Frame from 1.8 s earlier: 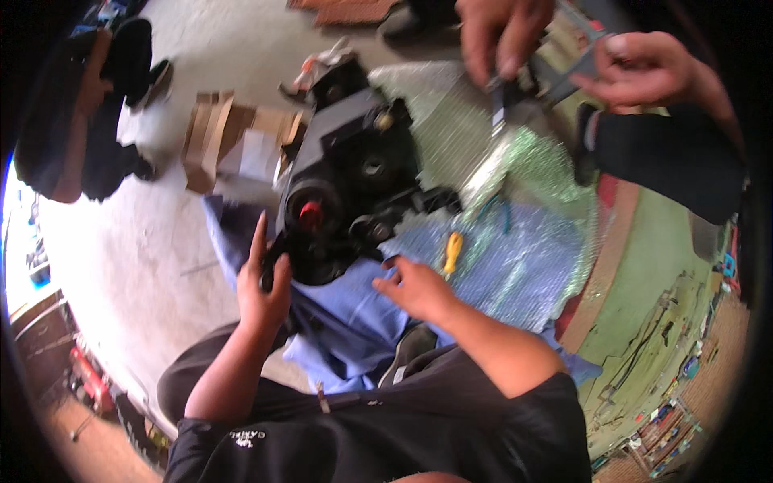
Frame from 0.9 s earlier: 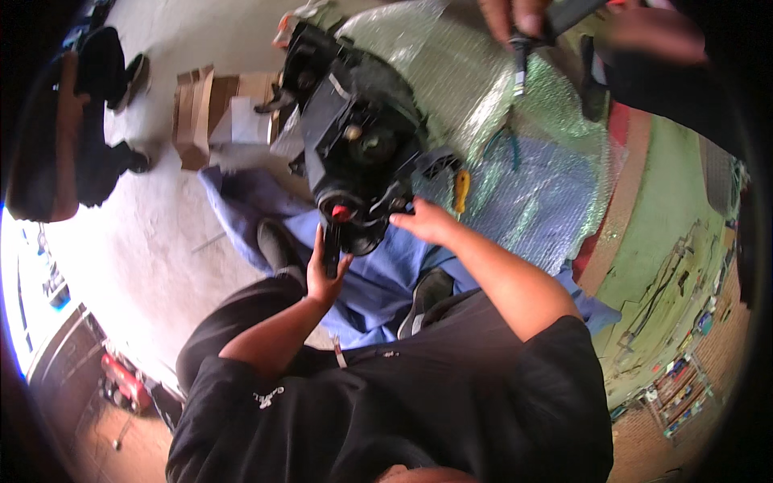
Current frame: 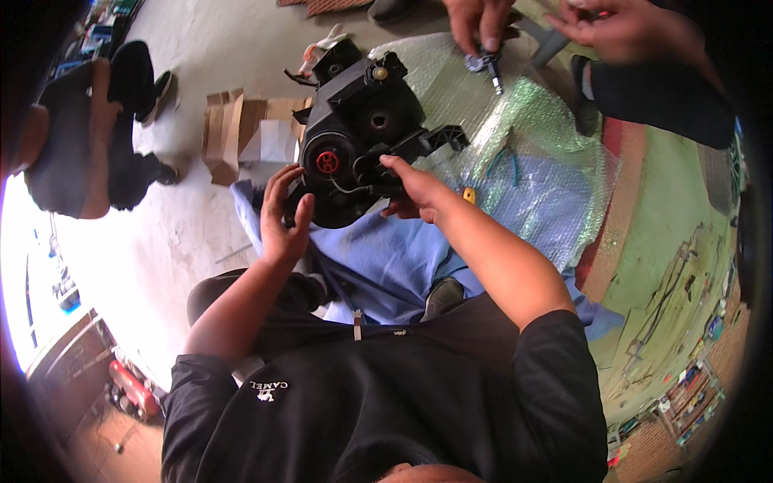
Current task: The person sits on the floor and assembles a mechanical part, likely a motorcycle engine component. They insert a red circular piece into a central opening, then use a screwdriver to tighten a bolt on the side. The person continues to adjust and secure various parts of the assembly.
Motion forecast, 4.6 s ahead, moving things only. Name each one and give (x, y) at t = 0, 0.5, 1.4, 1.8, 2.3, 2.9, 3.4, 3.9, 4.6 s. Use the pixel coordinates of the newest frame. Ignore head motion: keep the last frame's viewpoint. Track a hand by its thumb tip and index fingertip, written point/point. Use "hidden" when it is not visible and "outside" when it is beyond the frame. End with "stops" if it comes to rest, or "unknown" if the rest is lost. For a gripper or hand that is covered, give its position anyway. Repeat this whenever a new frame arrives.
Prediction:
black headlight housing: (356, 135) (352, 101) (339, 97) (329, 107) (316, 110) stops
small orange-rimmed adapter ring: hidden hidden (596, 34) (461, 89) (398, 110) stops
left hand: (308, 199)/(299, 172) (316, 157)/(311, 137) (320, 165)/(317, 138) (314, 168)/(313, 139) (313, 169)/(313, 141) (308, 172)/(309, 145) stops
right hand: (382, 157)/(378, 187) (446, 128)/(455, 149) (591, 38)/(594, 45) (457, 91)/(462, 83) (396, 122)/(399, 102) (399, 120)/(396, 99) (398, 122)/(392, 105) (398, 120)/(395, 106) (398, 121)/(399, 113)

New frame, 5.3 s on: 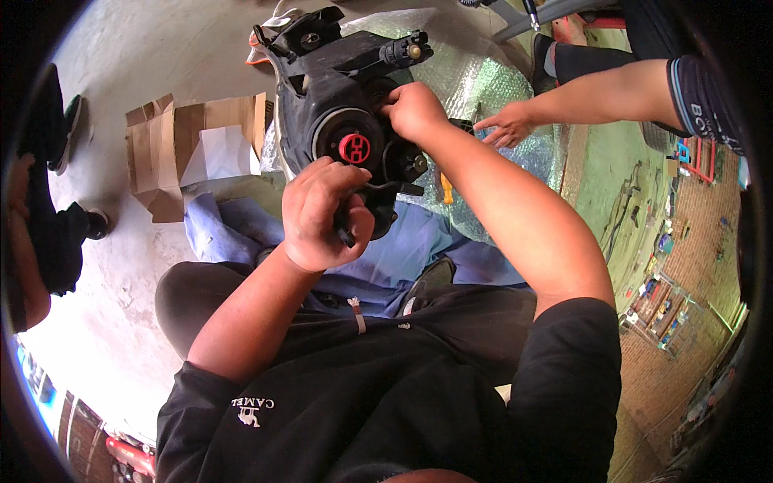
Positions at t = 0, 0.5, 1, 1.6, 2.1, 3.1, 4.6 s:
black headlight housing: (345, 118) (341, 119) (344, 119) (354, 122) (361, 128) (355, 124) (343, 127)
small orange-rimmed adapter ring: (382, 106) (382, 105) (383, 104) hidden hidden (445, 221) (433, 225)
left hand: (347, 203)/(361, 175) (349, 204)/(364, 176) (349, 201)/(364, 172) (335, 200)/(346, 172) (305, 214)/(294, 177) (324, 207)/(330, 175) (333, 203)/(347, 173)
right hand: (382, 110)/(389, 105) (384, 111)/(388, 102) (383, 110)/(388, 106) (409, 111)/(419, 97) (418, 105)/(421, 95) (433, 226)/(427, 222) (423, 231)/(418, 225)

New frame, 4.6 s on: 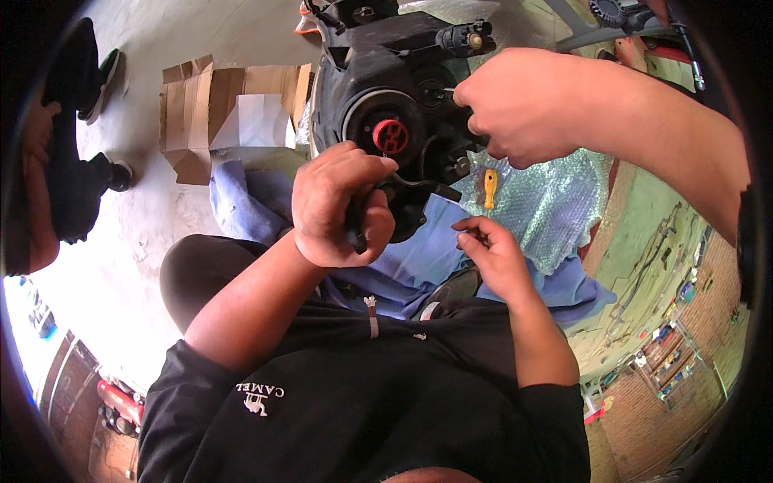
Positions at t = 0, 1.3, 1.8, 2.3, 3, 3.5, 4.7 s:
black headlight housing: (389, 106) (388, 105) (386, 103) (384, 102) (402, 118) (398, 111) (408, 100)
small orange-rimmed adapter ring: (471, 233) (466, 232) (467, 234) (467, 232) (431, 93) (430, 92) hidden
LED bulb with finned base and cable: (608, 11) (608, 11) (608, 11) (608, 11) (608, 11) (608, 11) (630, 73)
left hand: (366, 193)/(386, 161) (365, 190)/(384, 160) (366, 190)/(386, 160) (367, 195)/(389, 165) (354, 195)/(351, 141) (359, 194)/(374, 158) (357, 196)/(373, 164)
right hand: (459, 238)/(455, 230) (453, 237)/(451, 229) (453, 238)/(449, 229) (453, 237)/(450, 228) (449, 108)/(441, 92) (432, 106)/(429, 107) (617, 64)/(614, 57)

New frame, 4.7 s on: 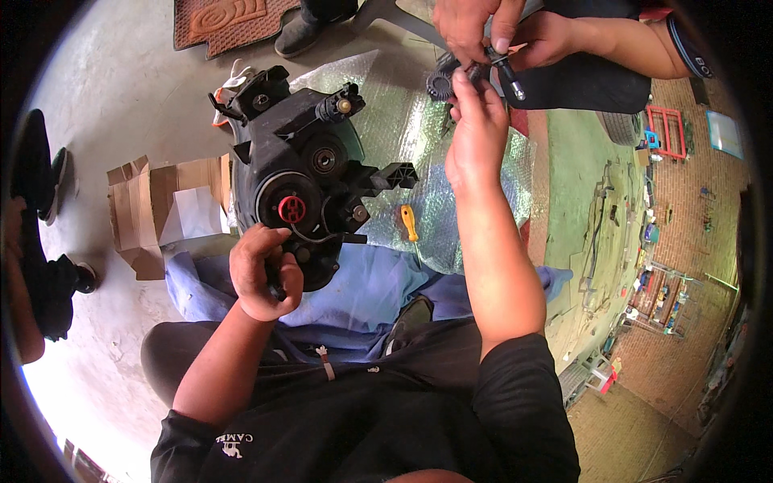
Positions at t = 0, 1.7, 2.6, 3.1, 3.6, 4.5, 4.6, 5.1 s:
black headlight housing: (296, 175) (280, 184) (288, 179) (293, 180) (287, 181) (291, 180) stops
LED bulb with finned base and cable: (443, 86) (360, 216) (343, 232) (469, 212) (521, 131) (493, 145) (488, 145) (464, 234)
left hand: (279, 260)/(280, 232) (323, 258)/(300, 234) (311, 256)/(310, 246) (307, 254)/(311, 239) (309, 253)/(312, 241) (309, 254)/(311, 241) (308, 254)/(312, 241) (277, 247)/(283, 222)
right hand: (461, 75)/(461, 69) (407, 202)/(384, 186) (351, 264)/(358, 179) (487, 148)/(465, 158) (537, 86)/(529, 87) (512, 102)/(497, 91) (512, 101)/(490, 92) (501, 218)/(482, 166)

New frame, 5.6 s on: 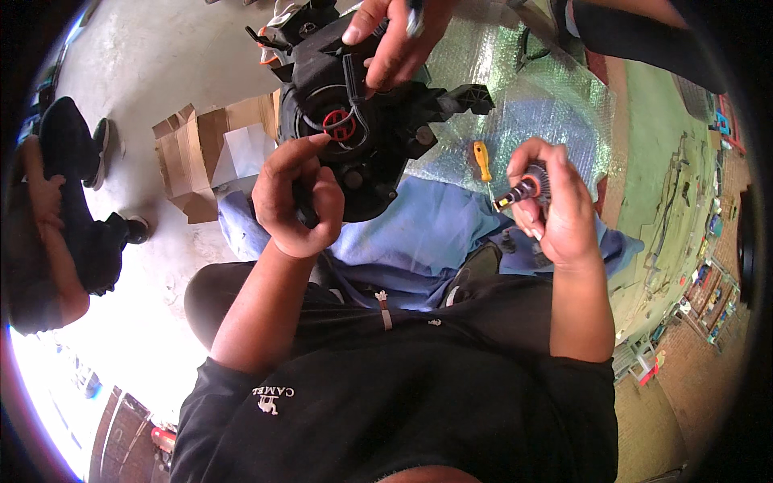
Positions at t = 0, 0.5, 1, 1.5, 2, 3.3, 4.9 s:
black headlight housing: (348, 103) (340, 114) (349, 119) (354, 105) (331, 104) (313, 109) (320, 102)
LED bulb with finned base and cable: (529, 186) (483, 173) (473, 170) (464, 148) (455, 49) (406, 77) (409, 87)
left hand: (314, 172)/(306, 133) (304, 176)/(298, 136) (301, 179)/(292, 138) (305, 184)/(295, 142) (326, 187)/(334, 147) (333, 187)/(340, 149) (359, 193)/(370, 156)
right hand: (556, 145)/(512, 171) (497, 145)/(473, 163) (491, 161)/(457, 155) (463, 155)/(466, 136) (474, 61)/(451, 27) (409, 92)/(402, 66) (420, 92)/(424, 90)

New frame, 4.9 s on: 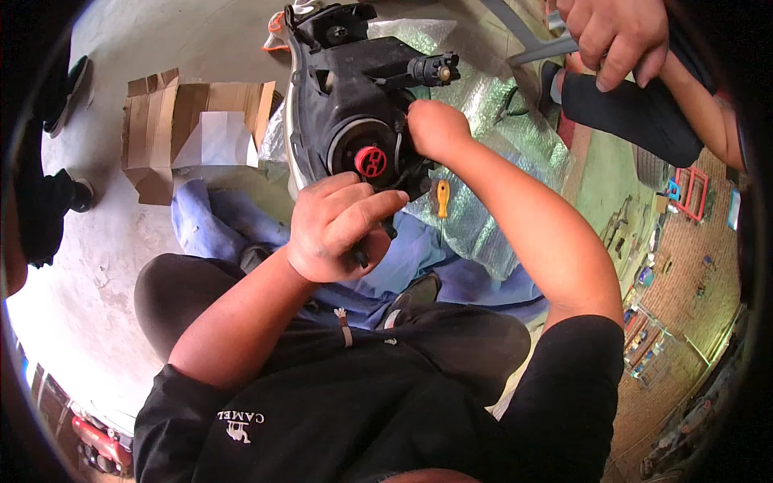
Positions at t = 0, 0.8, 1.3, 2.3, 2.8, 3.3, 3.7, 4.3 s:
black headlight housing: (359, 123) (356, 128) (367, 131) (381, 158) (381, 155) (380, 156) (384, 152) (380, 146)
left hand: (367, 221)/(402, 195) (358, 215)/(392, 188) (326, 202)/(332, 152) (330, 193)/(335, 137) (325, 188)/(325, 136) (328, 188)/(329, 137) (335, 188)/(346, 133) (334, 191)/(342, 128)
right hand: (417, 129)/(420, 127) (414, 129)/(412, 128) (393, 109)/(409, 115) (401, 182)/(397, 173) (394, 193)/(399, 184) (383, 187)/(392, 181) stops

